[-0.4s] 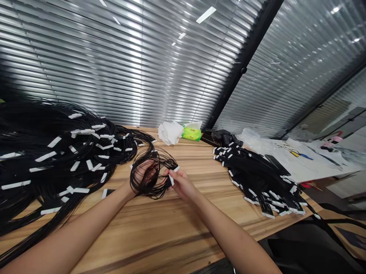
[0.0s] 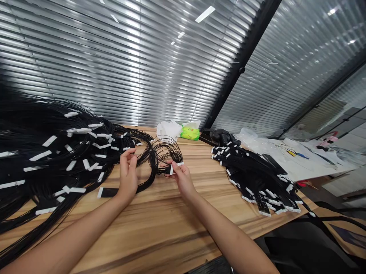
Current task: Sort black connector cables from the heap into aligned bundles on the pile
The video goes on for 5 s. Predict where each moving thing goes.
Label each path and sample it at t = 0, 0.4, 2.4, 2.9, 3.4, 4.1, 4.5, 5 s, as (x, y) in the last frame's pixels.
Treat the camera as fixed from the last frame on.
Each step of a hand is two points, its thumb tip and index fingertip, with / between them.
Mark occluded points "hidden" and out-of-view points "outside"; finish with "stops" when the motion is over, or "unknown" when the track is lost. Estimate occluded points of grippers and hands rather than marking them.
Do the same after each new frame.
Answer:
black cable bundle with white connectors: (165, 155) (166, 156) (140, 195) (143, 190) (151, 169) (160, 154) (132, 100) hidden
left hand: (136, 156)/(136, 150) (157, 168)/(158, 168) (151, 163)/(153, 162) unknown
right hand: (172, 161)/(165, 162) (173, 160)/(167, 161) (161, 180)/(155, 188) (164, 176)/(159, 183) (170, 166)/(165, 170) (196, 151)/(194, 152) (160, 93)/(160, 99) (72, 115)/(55, 120)

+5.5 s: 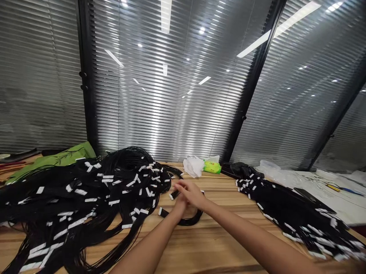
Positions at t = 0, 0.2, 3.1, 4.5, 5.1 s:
black cable bundle with white connectors: hidden hidden hidden (202, 180) (195, 184)
left hand: (190, 186)/(193, 187) (182, 184)/(184, 184) (188, 187)/(190, 182) (184, 182)/(184, 188) (194, 191)/(193, 194)
right hand: (175, 184)/(173, 188) (211, 201)/(199, 192) unknown

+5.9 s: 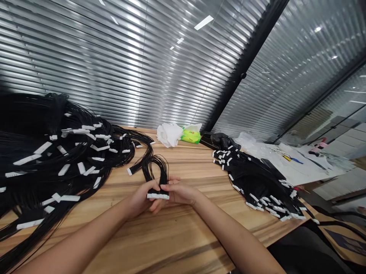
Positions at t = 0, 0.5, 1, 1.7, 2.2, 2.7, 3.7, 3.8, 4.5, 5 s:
black cable bundle with white connectors: (156, 171) (144, 168) (146, 168) (166, 154) (173, 151) (168, 151) (168, 153) (168, 153) (174, 152) (170, 152)
left hand: (162, 186)/(170, 191) (152, 175)/(159, 170) (161, 175)/(170, 174) (161, 168)/(159, 173) (144, 160)/(144, 172) (148, 166)/(141, 153) (160, 168)/(159, 170) (160, 168)/(160, 170) (142, 160)/(140, 175) (150, 170)/(154, 166)
right hand: (161, 185)/(151, 195) (155, 181)/(148, 187) (158, 180)/(153, 190) (171, 168)/(168, 177) (179, 164)/(176, 172) (175, 169)/(174, 180) (173, 167)/(172, 176) (173, 167)/(172, 176) (179, 164)/(176, 169) (177, 166)/(176, 176)

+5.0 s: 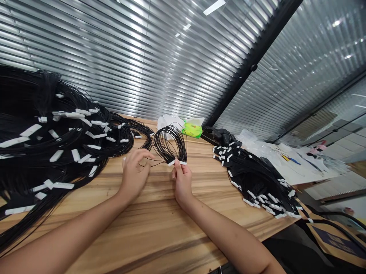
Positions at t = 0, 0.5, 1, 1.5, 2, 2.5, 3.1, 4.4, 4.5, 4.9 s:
left hand: (148, 161)/(152, 158) (159, 160)/(159, 161) (145, 153)/(146, 160) (146, 158)/(149, 151) (159, 162)/(161, 161) (160, 162)/(160, 163) (160, 162)/(160, 163) (141, 153)/(140, 157) (137, 150)/(136, 158) (141, 149)/(144, 147)
right hand: (177, 159)/(175, 169) (173, 159)/(171, 168) (181, 156)/(177, 162) (178, 158)/(175, 166) (174, 159)/(172, 168) (172, 159)/(170, 168) (170, 161)/(167, 170) (171, 160)/(170, 169) (173, 159)/(171, 167) (175, 159)/(174, 169)

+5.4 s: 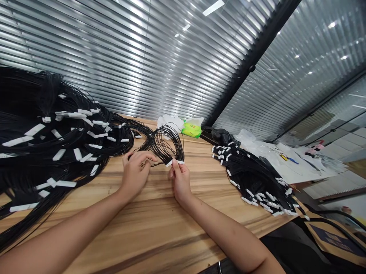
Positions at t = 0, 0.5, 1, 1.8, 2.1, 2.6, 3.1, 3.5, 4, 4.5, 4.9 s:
black cable bundle with white connectors: (168, 143) (168, 143) (167, 145) (168, 145) (167, 146) (164, 149) (161, 152) (162, 153) (163, 152) (161, 154) (162, 155)
left hand: (148, 160)/(155, 161) (159, 162)/(161, 161) (161, 161)/(163, 161) (161, 162)/(164, 159) (162, 163)/(165, 160) (162, 163)/(161, 161) (154, 157)/(157, 158) (156, 158)/(158, 159) (158, 160)/(157, 161) (157, 158)/(156, 163) (156, 159)/(137, 146)
right hand: (174, 159)/(172, 166) (173, 159)/(171, 168) (172, 159)/(169, 166) (173, 157)/(169, 162) (172, 157)/(169, 162) (170, 158)/(167, 163) (164, 161)/(160, 169) (165, 162)/(160, 171) (167, 162)/(162, 172) stops

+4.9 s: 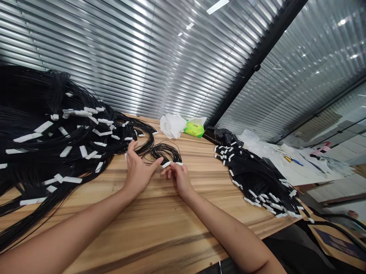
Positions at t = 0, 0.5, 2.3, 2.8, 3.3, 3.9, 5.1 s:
black cable bundle with white connectors: (165, 154) (158, 157) (153, 160) (176, 152) (177, 151) (175, 152) (173, 153)
right hand: (170, 161)/(165, 172) (163, 169)/(160, 185) (161, 174)/(158, 190) (175, 167)/(170, 180) (177, 165)/(170, 176) (178, 164)/(171, 175) (178, 163)/(170, 174)

